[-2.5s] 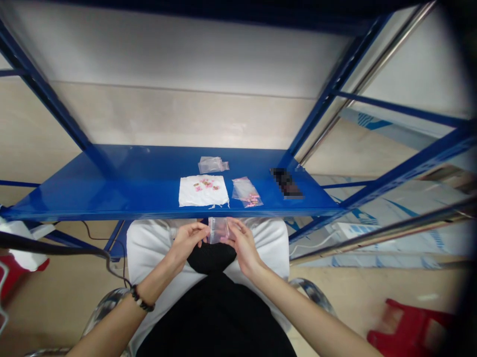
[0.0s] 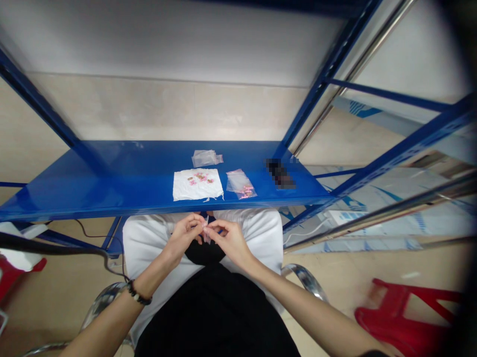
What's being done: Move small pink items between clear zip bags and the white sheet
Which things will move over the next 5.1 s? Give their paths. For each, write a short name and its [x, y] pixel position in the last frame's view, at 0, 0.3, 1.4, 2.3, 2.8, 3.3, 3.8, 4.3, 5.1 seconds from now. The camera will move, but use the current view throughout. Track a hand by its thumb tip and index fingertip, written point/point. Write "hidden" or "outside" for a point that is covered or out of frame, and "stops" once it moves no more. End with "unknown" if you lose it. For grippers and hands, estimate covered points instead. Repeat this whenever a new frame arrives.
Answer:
left hand: [207, 223]/[206, 224] [207, 224]/[207, 225] [208, 227]/[209, 229] [208, 228]/[208, 234] [207, 232]/[205, 241] [200, 230]/[199, 235] [209, 241]/[208, 245] [201, 216]/[206, 217] [201, 219]/[205, 220]
right hand: [206, 229]/[204, 231] [206, 230]/[203, 231] [211, 232]/[208, 237] [212, 228]/[209, 233] [213, 236]/[213, 241] [215, 231]/[215, 231] [215, 230]/[209, 222] [217, 217]/[213, 215] [214, 219]/[211, 219]

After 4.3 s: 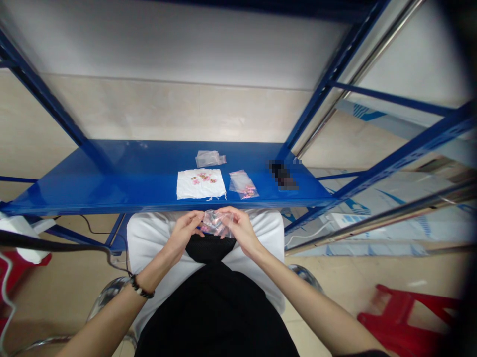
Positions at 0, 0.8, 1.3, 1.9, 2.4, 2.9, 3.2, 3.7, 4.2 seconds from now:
clear zip bag: [215, 223] [217, 227] [217, 225] [210, 211] [208, 212] [211, 216] [215, 222] [216, 230] [213, 235]
bunch of small pink items: [212, 229] [206, 234] [209, 229] hidden hidden [219, 220] [224, 229] [220, 240] [212, 246]
left hand: [204, 214]/[209, 216] [204, 217]/[208, 218] [205, 215]/[210, 217] [204, 216]/[205, 220] [201, 214]/[202, 216] [205, 216]/[204, 220] [209, 221]/[208, 224] [213, 228]/[213, 226] [208, 226]/[215, 224]
right hand: [219, 215]/[216, 213] [217, 217]/[214, 218] [219, 217]/[215, 215] [225, 211]/[222, 204] [221, 223]/[218, 200] [234, 208]/[222, 205] [235, 212]/[222, 206] [228, 223]/[220, 218] [221, 227]/[215, 224]

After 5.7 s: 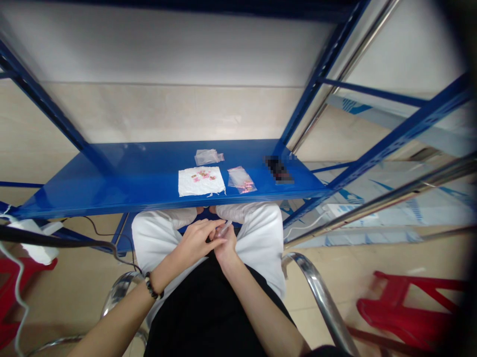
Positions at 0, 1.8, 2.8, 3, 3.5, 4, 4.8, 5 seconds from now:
clear zip bag: [222, 230] [223, 229] [220, 230] [220, 229] [219, 228] [217, 218] [203, 203] [203, 205]
left hand: [225, 239]/[225, 223] [213, 232]/[211, 241] [216, 228]/[216, 233] [215, 228]/[213, 238] [218, 232]/[216, 236] [217, 222]/[215, 227] [199, 204]/[203, 210] [201, 204]/[204, 211]

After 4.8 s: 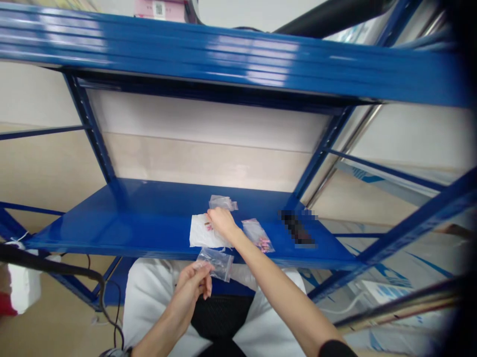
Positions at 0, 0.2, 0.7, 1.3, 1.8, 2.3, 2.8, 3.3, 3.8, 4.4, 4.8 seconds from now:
clear zip bag: [215, 264] [216, 266] [216, 269] [215, 261] [223, 202] stops
clear zip bag: [258, 235] [258, 235] [258, 235] [258, 235] [258, 235] [258, 236] [258, 238] [235, 285] [230, 281] [227, 293] [226, 297]
bunch of small pink items: hidden hidden hidden hidden hidden hidden [261, 248] [241, 295] hidden hidden hidden
left hand: [211, 263]/[213, 270] [212, 264]/[214, 273] [214, 266]/[215, 275] [209, 264]/[216, 262] [206, 261]/[209, 265] [212, 268]/[215, 274] [224, 279]/[229, 282] [224, 279]/[225, 283] [223, 280]/[222, 289] [230, 290]/[228, 296] [228, 289]/[228, 296]
right hand: [207, 215]/[211, 218] [208, 217]/[209, 220] [207, 216]/[208, 221] [228, 253]/[227, 239] [233, 198]/[235, 188] unknown

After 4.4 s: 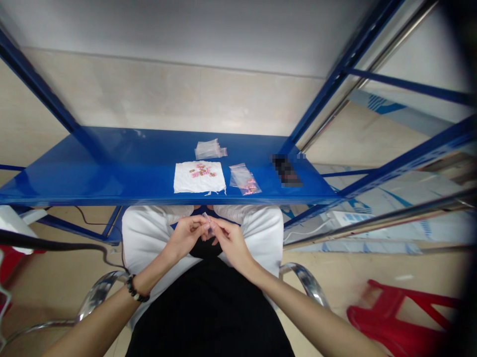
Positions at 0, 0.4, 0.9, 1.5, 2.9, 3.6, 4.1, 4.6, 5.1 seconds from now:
clear zip bag: [209, 227] [210, 230] [209, 227] [210, 229] [217, 219] [219, 217] [211, 211] [211, 213] [204, 209]
bunch of small pink items: hidden hidden hidden hidden hidden [228, 222] [221, 214] [220, 213] [217, 211]
left hand: [214, 224]/[213, 229] [213, 224]/[214, 229] [212, 226]/[213, 233] [211, 224]/[212, 232] [207, 229]/[209, 234] [205, 214]/[210, 220] [199, 208]/[202, 213] [198, 207]/[200, 212] [191, 204]/[196, 208]
right hand: [212, 224]/[203, 216] [210, 225]/[200, 221] [212, 227]/[206, 232] [212, 224]/[210, 237] [224, 220]/[216, 214] [228, 208]/[225, 200] [220, 216]/[216, 205] [219, 222]/[213, 212] [232, 204]/[222, 200]

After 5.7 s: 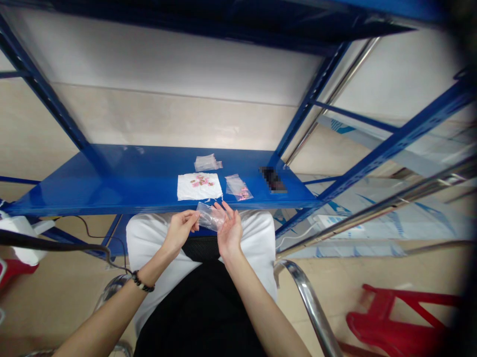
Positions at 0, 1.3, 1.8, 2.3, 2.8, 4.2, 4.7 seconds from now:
clear zip bag: [211, 216] [211, 226] [210, 225] [212, 229] [212, 230] [198, 212] [202, 216]
bunch of small pink items: [221, 223] [211, 238] [210, 239] hidden hidden hidden [197, 182]
left hand: [202, 213]/[203, 217] [205, 221]/[211, 210] [204, 224]/[209, 207] [206, 227]/[213, 208] [207, 230]/[209, 205] [191, 209]/[187, 201] [193, 208]/[192, 200]
right hand: [236, 209]/[222, 202] [217, 225]/[212, 218] [217, 225]/[211, 218] [218, 225]/[214, 219] [217, 225]/[212, 222] [224, 192]/[229, 211] [191, 170]/[197, 179]

